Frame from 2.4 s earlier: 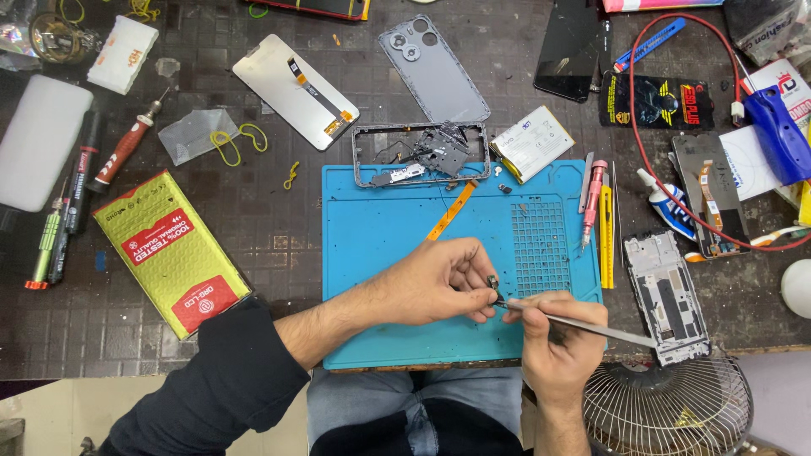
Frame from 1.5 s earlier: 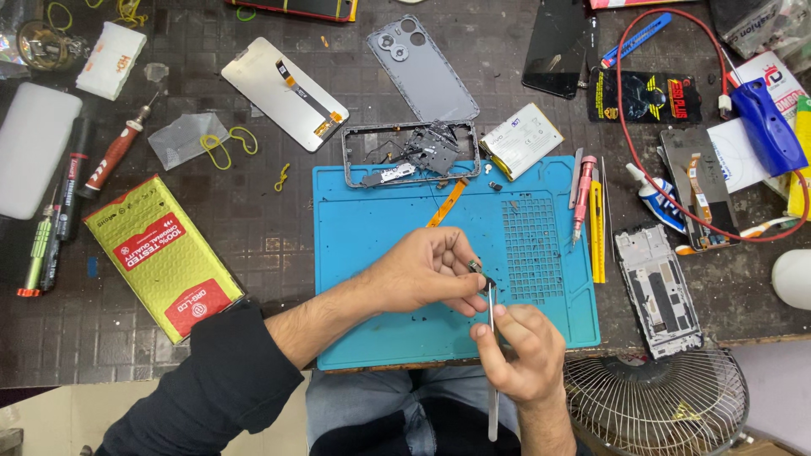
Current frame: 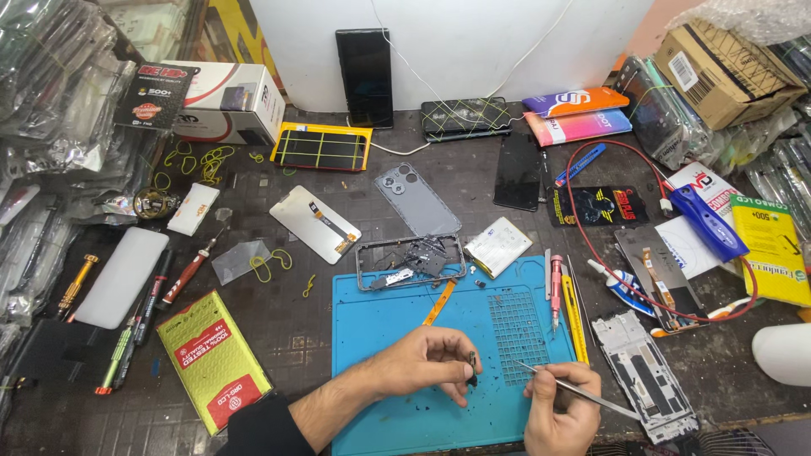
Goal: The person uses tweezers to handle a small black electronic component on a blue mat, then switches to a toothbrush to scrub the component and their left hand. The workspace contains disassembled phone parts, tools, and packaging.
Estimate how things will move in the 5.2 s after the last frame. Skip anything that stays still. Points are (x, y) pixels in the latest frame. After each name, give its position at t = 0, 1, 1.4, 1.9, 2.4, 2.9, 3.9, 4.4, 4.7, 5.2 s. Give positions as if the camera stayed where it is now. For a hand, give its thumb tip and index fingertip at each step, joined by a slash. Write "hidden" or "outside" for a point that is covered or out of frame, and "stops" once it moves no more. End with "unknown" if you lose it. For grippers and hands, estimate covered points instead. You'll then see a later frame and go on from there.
metal tweezers: (578, 390) (559, 389) (555, 389) (546, 386) (556, 384) (564, 385) (557, 386) stops
right hand: (541, 371)/(552, 369) (517, 379)/(537, 373) (510, 379)/(530, 374) (501, 378)/(516, 376) (515, 375)/(527, 377) (522, 376)/(537, 375) (519, 382)/(535, 377) stops

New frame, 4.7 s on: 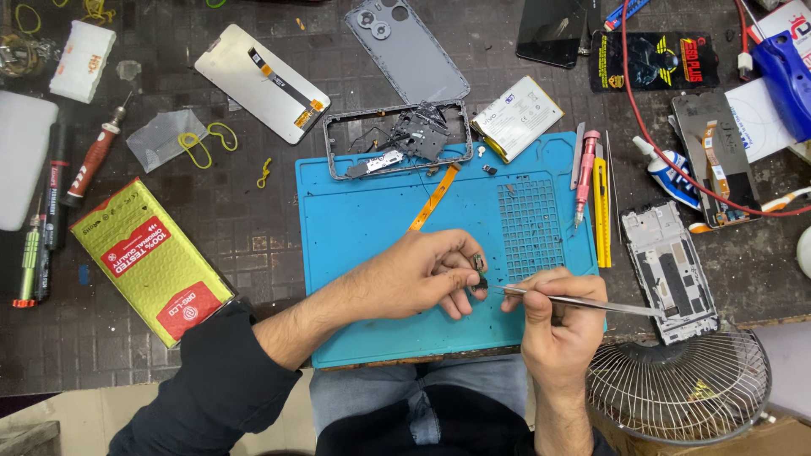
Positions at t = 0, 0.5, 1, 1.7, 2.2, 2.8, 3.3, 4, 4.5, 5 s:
metal tweezers: (579, 301) (578, 301) (572, 300) (574, 300) (574, 308) (576, 311) (573, 323) (534, 347) (593, 336) (599, 325)
right hand: (530, 295)/(549, 285) (532, 299)/(550, 285) (529, 297)/(543, 287) (531, 298)/(547, 284) (526, 301)/(545, 288) (532, 305)/(550, 289) (523, 309)/(547, 297) (493, 319)/(523, 316) (558, 325)/(574, 301) (570, 314)/(572, 294)

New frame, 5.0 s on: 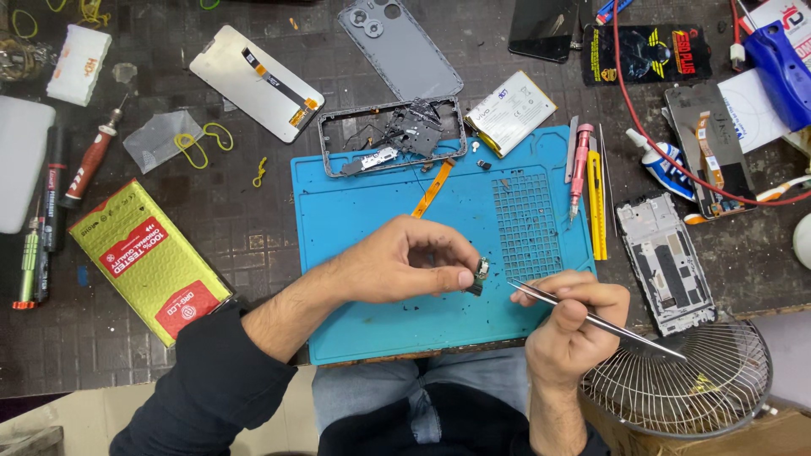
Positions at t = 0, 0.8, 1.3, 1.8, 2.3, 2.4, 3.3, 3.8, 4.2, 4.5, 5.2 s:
metal tweezers: (596, 320) (587, 312) (583, 313) (586, 312) (511, 139) (459, 128) (450, 136) (444, 139) (459, 133) (467, 139) (471, 133)
small dark circuit board: (479, 276) (408, 177) (363, 114) stops
long black plastic speaker module: (371, 161) (371, 161) (376, 156) (383, 138) (378, 135) (380, 140) (394, 133) (392, 124) (408, 125) (419, 137) (422, 133)
left hand: (467, 283)/(478, 275) (363, 134)/(357, 121) (378, 166)/(373, 148) (375, 141)/(374, 137) (371, 125)/(378, 126) (375, 127)/(380, 132) (394, 146)/(388, 135) (388, 137)/(389, 127) (403, 150)/(405, 133) (404, 155)/(410, 135) (414, 166)/(412, 146)
right hand: (566, 310)/(569, 290) (554, 295)/(558, 283) (548, 294)/(554, 286) (577, 305)/(543, 298) (466, 155)/(478, 131) (425, 145)/(427, 100) (423, 147)/(426, 131) (417, 150)/(423, 141) (419, 138)/(430, 137) (421, 147)/(436, 137) (425, 138)/(443, 148)

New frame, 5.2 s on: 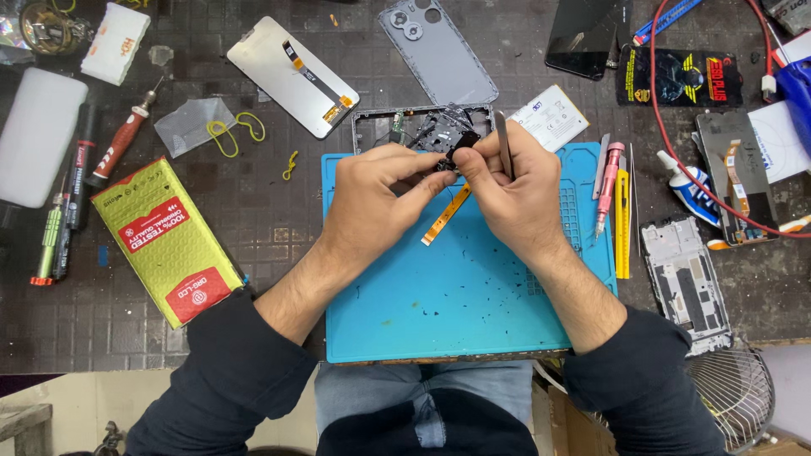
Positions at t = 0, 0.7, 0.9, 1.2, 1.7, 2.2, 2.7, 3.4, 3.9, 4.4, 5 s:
metal tweezers: (506, 152) (496, 150) (495, 149) (501, 143) (524, 136) (523, 134) (522, 137) (606, 111) (612, 115) (511, 161) (498, 176)
long black plastic speaker module: (460, 148) (457, 156) (456, 157) (457, 158) (479, 141) (477, 141) (470, 152) (475, 222) (485, 203) (469, 168) (462, 193)
left hand: (447, 180)/(447, 160) (438, 177)/(442, 153) (437, 175)/(442, 157) (428, 168)/(435, 156) (410, 156)/(417, 141) (410, 159)/(417, 139) (455, 197)/(445, 163) (447, 227)/(450, 215) (458, 198)/(467, 185) (446, 171)/(453, 160) (455, 203)/(455, 178)
right hand: (459, 153)/(476, 164) (457, 160)/(471, 170) (457, 160)/(470, 171) (462, 154)/(473, 165) (487, 129)/(492, 149) (486, 131)/(496, 154) (481, 144)/(474, 150) (603, 122)/(608, 108) (610, 135)/(623, 104) (489, 178)/(498, 177) (483, 193)/(492, 196)

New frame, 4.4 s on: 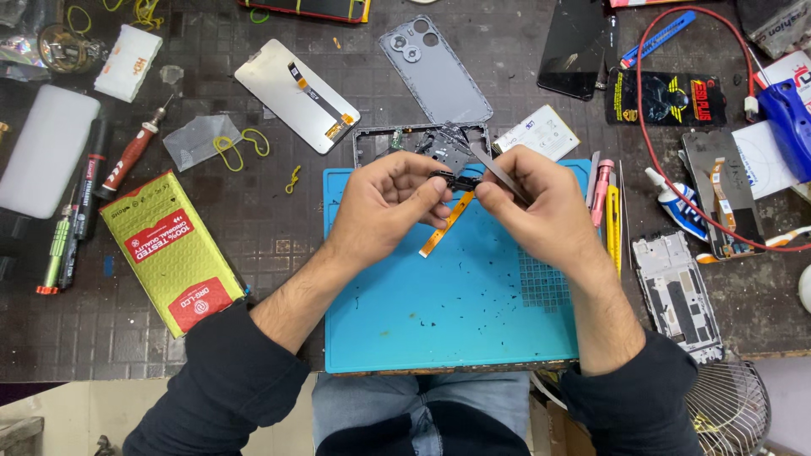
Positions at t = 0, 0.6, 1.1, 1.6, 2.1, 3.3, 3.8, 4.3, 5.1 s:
metal tweezers: (502, 175) (489, 189) (483, 202) (483, 196) (494, 194) (633, 114) stops
long black plastic speaker module: (461, 181) (455, 205) (464, 215) (458, 217) (460, 216) (479, 266) (480, 282) (485, 305) (480, 308)
white and orange toothbrush: (767, 243) (767, 243) (767, 243) (767, 243) (767, 243) (767, 243) (767, 243) (767, 243) (792, 257)
left hand: (439, 184)/(446, 173) (448, 215)/(447, 191) (447, 217)/(445, 203) (402, 159)/(407, 134) (455, 231)/(462, 203) (473, 273)/(475, 260) (481, 292)/(493, 278) (481, 318)/(486, 307) (476, 319)/(485, 309)
right hand: (481, 191)/(490, 190) (475, 205)/(484, 208) (476, 217)/(482, 217) (478, 214)/(485, 220) (480, 218)/(485, 221) (658, 216)/(671, 218) (551, 323)/(577, 300) (665, 322)/(687, 308) (774, 268)/(779, 266)

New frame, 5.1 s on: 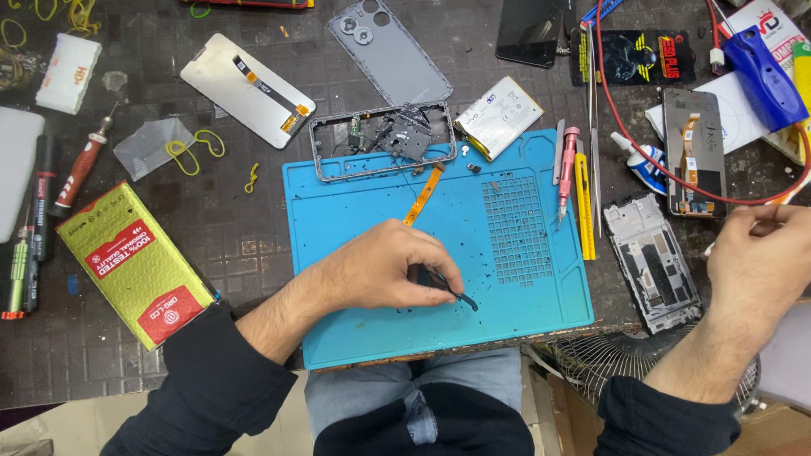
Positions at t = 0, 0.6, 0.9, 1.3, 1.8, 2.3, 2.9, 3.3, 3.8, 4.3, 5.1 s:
long black plastic speaker module: (451, 290) (450, 301) (453, 305) (456, 308) (456, 308) (457, 312) (452, 314) (452, 314) (449, 316) (467, 289) (438, 271)
white and orange toothbrush: (768, 213) (702, 312) (531, 361) (471, 349) (478, 353) (472, 352) (468, 351) (461, 347) (497, 372) (470, 344) (475, 313)
left hand: (447, 302)/(457, 291) (445, 320)/(452, 294) (440, 310)/(468, 280) (439, 308)/(476, 260) (427, 307)/(454, 280) (428, 303)/(459, 265) (425, 303)/(452, 272) (428, 307)/(450, 271) (423, 305)/(447, 271) (441, 283)/(450, 256) (442, 252)/(458, 245)
right hand: (750, 225)/(755, 223) (691, 357)/(712, 342) (550, 393)/(550, 347) (495, 402)/(473, 333) (510, 404)/(483, 340) (501, 406)/(475, 334) (498, 398)/(473, 329) (491, 391)/(468, 327) (512, 399)/(507, 338) (472, 360)/(478, 314) (481, 351)/(485, 301)

